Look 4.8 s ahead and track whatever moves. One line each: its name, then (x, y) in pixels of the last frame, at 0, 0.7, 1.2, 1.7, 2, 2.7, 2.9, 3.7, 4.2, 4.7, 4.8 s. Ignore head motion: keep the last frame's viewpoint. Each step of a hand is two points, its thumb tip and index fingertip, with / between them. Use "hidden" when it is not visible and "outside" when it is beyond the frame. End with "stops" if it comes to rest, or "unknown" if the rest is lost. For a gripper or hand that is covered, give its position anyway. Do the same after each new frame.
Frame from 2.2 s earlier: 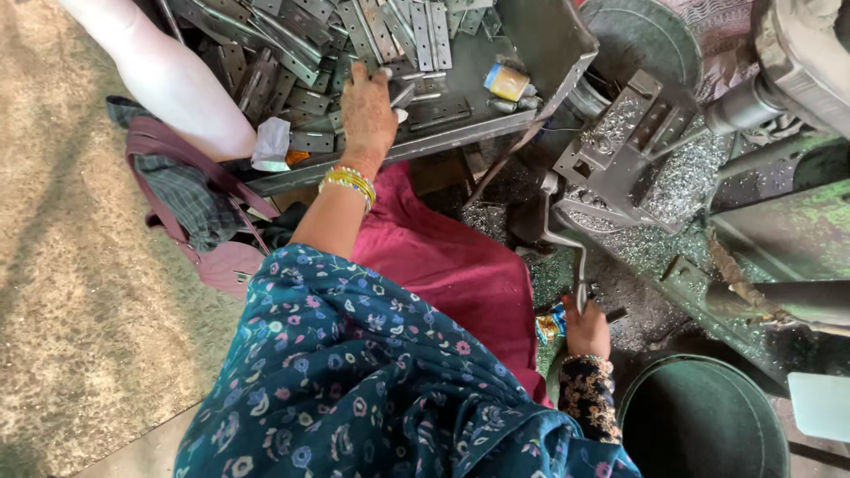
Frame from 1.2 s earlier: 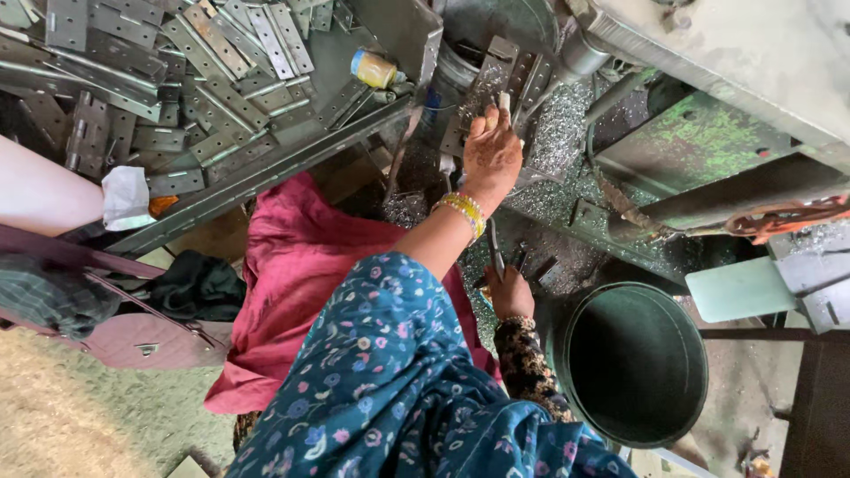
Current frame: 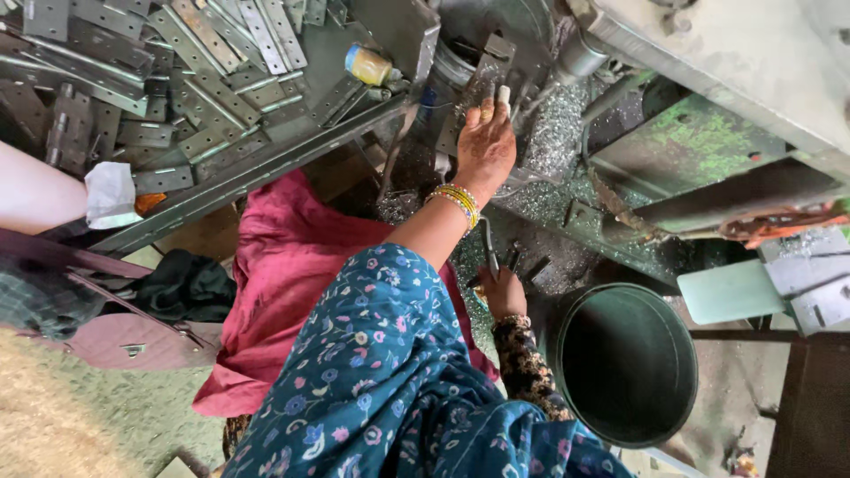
bent metal lever handle: (487, 244) (515, 247) (515, 247) (496, 237) (501, 233) (490, 245) (504, 234) (494, 236) (502, 233) (496, 239) (498, 245)
steel hinge: (502, 106) (507, 109) (514, 113) (503, 114) (497, 111) (497, 92) (505, 80) hidden hidden hidden hidden
rust-tinted steel hinge: (205, 35) (205, 35) (205, 35) (205, 35) (205, 35) (205, 35) (205, 35) (205, 35) (236, 91) (492, 132) (500, 134)
left hand: (508, 133)/(504, 116) (508, 152)/(498, 133) (534, 142)/(523, 139) (510, 150)/(501, 139) (502, 143)/(497, 128) (506, 128)/(501, 112) (512, 116)/(505, 107) (285, 101)/(262, 70) (244, 102)/(243, 105) (494, 155)/(506, 132) (505, 171)/(510, 137)
right hand: (484, 265)/(495, 272) (541, 237)/(554, 230) (545, 225)/(552, 226) (495, 258)/(502, 261) (495, 262)/(510, 264) (483, 266)/(495, 277) (500, 263)/(512, 274) (489, 270)/(503, 275) (496, 261)/(512, 267) (489, 263)/(504, 269) (490, 261)/(503, 265)

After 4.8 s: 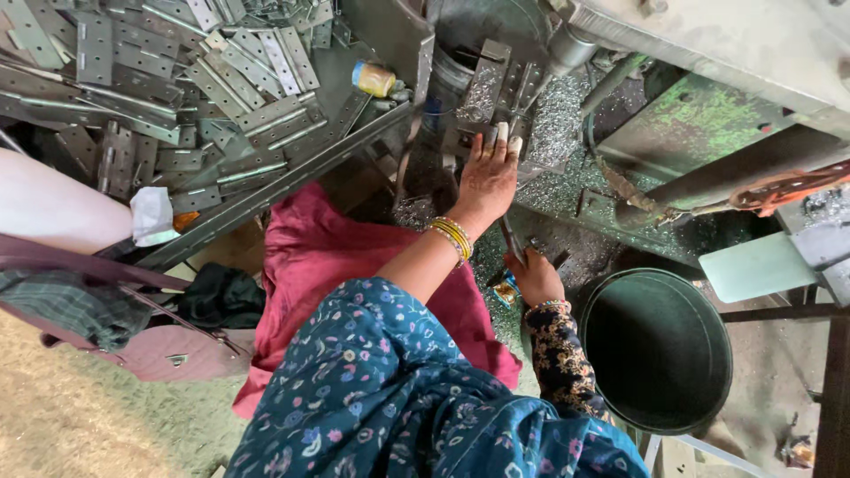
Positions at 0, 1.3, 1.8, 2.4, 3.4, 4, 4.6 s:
bent metal lever handle: (511, 239) (503, 240) (504, 239) (529, 243) (508, 235) stops
rust-tinted steel hinge: (502, 130) (494, 90) (499, 73) (511, 127) (501, 106) (497, 87) hidden
left hand: (510, 165)/(513, 133) (508, 121)/(506, 102) (510, 110)/(504, 108) (539, 144)/(537, 138) (509, 135)/(501, 126) (507, 130)/(501, 125) (429, 128)/(418, 103)
right hand: (505, 255)/(519, 259) (498, 265)/(513, 274) (493, 266)/(502, 271) (551, 217)/(556, 217) (504, 259)/(521, 268) (502, 262)/(518, 268) (506, 266)/(520, 266)

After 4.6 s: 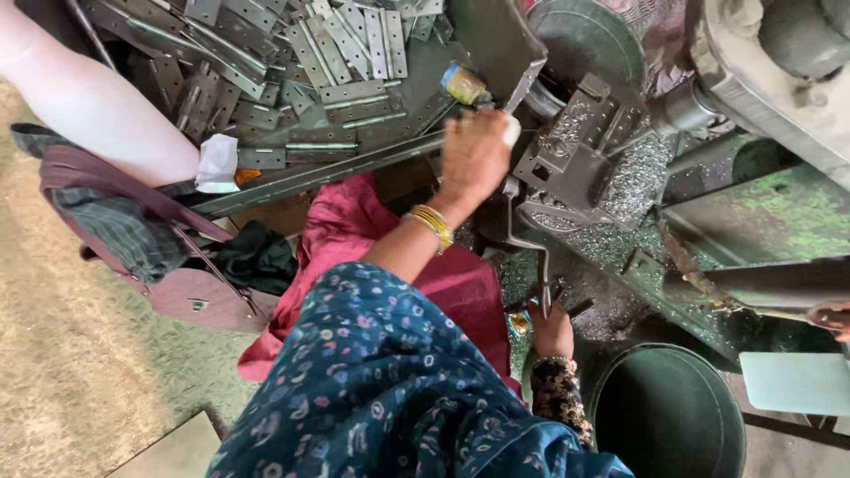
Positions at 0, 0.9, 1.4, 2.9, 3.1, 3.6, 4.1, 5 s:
bent metal lever handle: (543, 274) (544, 271) (560, 270) (557, 272) (541, 278) (547, 278) (551, 268) (554, 267)
shiny steel hinge: (385, 44) (477, 125) (569, 160) (577, 148) (574, 151) (576, 148) (579, 132) (588, 118)
left hand: (504, 147)/(502, 120) (466, 132)/(467, 124) (583, 199)/(576, 168) (578, 191)/(573, 169) (571, 194)/(565, 179) (580, 177)/(583, 151) (580, 167)/(578, 151) (592, 153)/(592, 133)
right hand: (535, 302)/(548, 306) (534, 301)/(547, 309) (548, 287)/(565, 302) (548, 289)/(565, 304) (527, 298)/(538, 308) (536, 295)/(544, 301) (537, 296)/(547, 305) (540, 296)/(548, 309)

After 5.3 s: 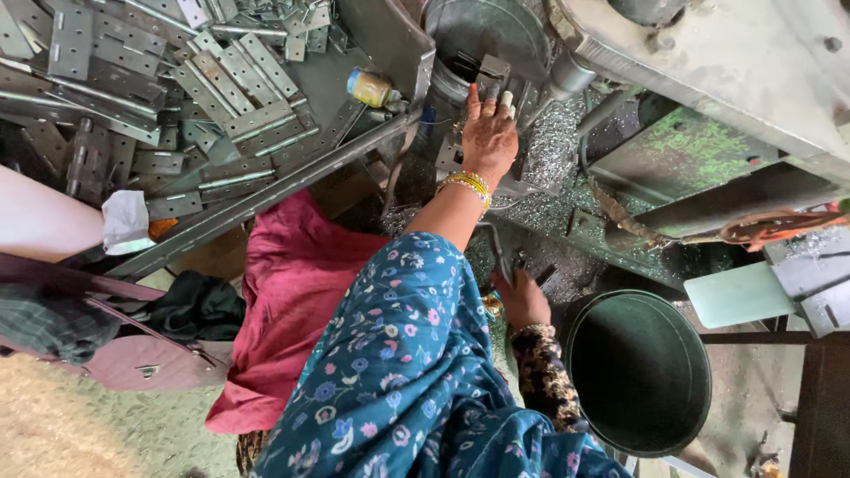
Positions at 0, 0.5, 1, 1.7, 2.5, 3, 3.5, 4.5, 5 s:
shiny steel hinge: (499, 96) (522, 131) (490, 143) (490, 121) (499, 97) hidden hidden hidden hidden
dark steel hinge: (343, 123) (343, 123) (343, 123) (343, 123) (343, 123) (343, 123) (343, 122) (386, 119) (486, 142)
left hand: (508, 126)/(508, 106) (538, 151)/(536, 137) (501, 176)/(489, 162) (506, 153)/(500, 139) (514, 128)/(504, 112) (324, 126)/(305, 104) (348, 119)/(348, 119) (372, 135)/(383, 118) (498, 181)/(490, 161)
right hand: (494, 276)/(508, 281) (544, 239)/(548, 243) (533, 241)/(538, 249) (488, 275)/(503, 281) (494, 279)/(507, 284) (491, 281)/(506, 286) (498, 277)/(514, 282) (493, 272)/(509, 279) (501, 261)/(520, 262)

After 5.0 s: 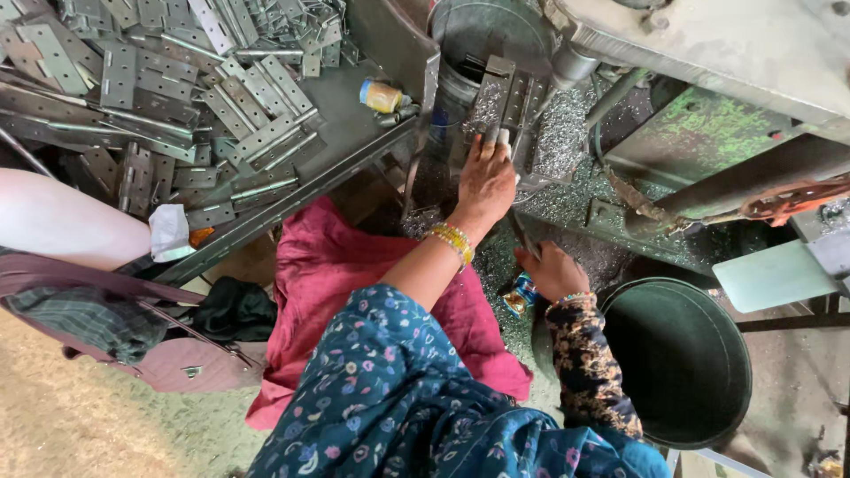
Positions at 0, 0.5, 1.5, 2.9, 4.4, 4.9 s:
bent metal lever handle: (521, 232) (521, 240) (514, 252) (527, 239) (523, 239) (517, 246)
dark steel hinge: (497, 138) (497, 131) (502, 103) (513, 142) (501, 127) (499, 131)
left hand: (511, 175)/(502, 156) (510, 157)/(504, 142) (520, 133)/(516, 118) (526, 165)/(519, 157) (516, 160)/(510, 146) (511, 165)/(503, 155)
right hand: (519, 254)/(539, 255) (519, 265)/(533, 271) (511, 272)/(523, 278) (527, 261)/(546, 254) (520, 263)/(536, 274) (513, 269)/(523, 278)

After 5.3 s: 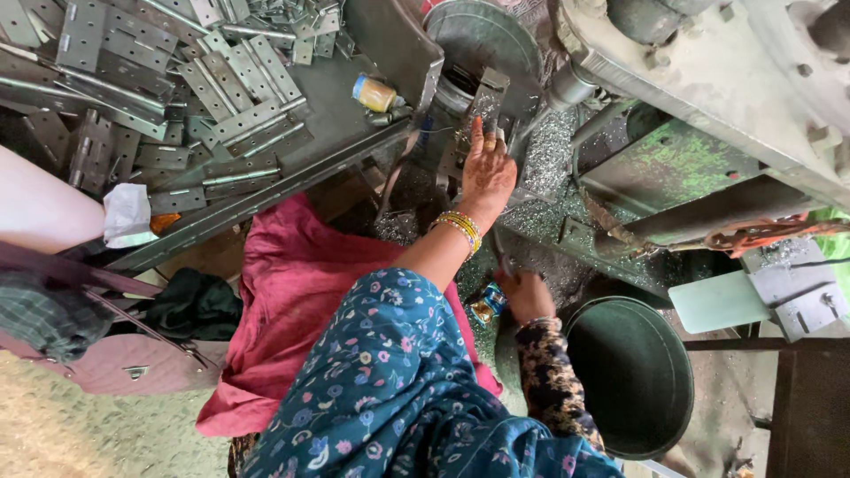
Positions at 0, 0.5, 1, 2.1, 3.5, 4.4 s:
bent metal lever handle: (501, 252) (488, 265) (493, 272) (506, 251) (496, 258) (494, 266)
dark steel hinge: (493, 135) (495, 122) (495, 111) hidden hidden hidden
grey steel hinge: (248, 122) (248, 122) (248, 122) (258, 132) (490, 146) (495, 118)
left hand: (504, 165)/(497, 156) (506, 152)/(502, 139) (510, 138)/(503, 117) (271, 134)/(270, 117) (500, 176)/(495, 161) (511, 149)/(506, 137)
right hand: (497, 278)/(499, 284) (486, 281)/(498, 291) (488, 287)/(494, 293) (511, 272)/(527, 264) (489, 282)/(502, 292) (492, 283)/(505, 294)

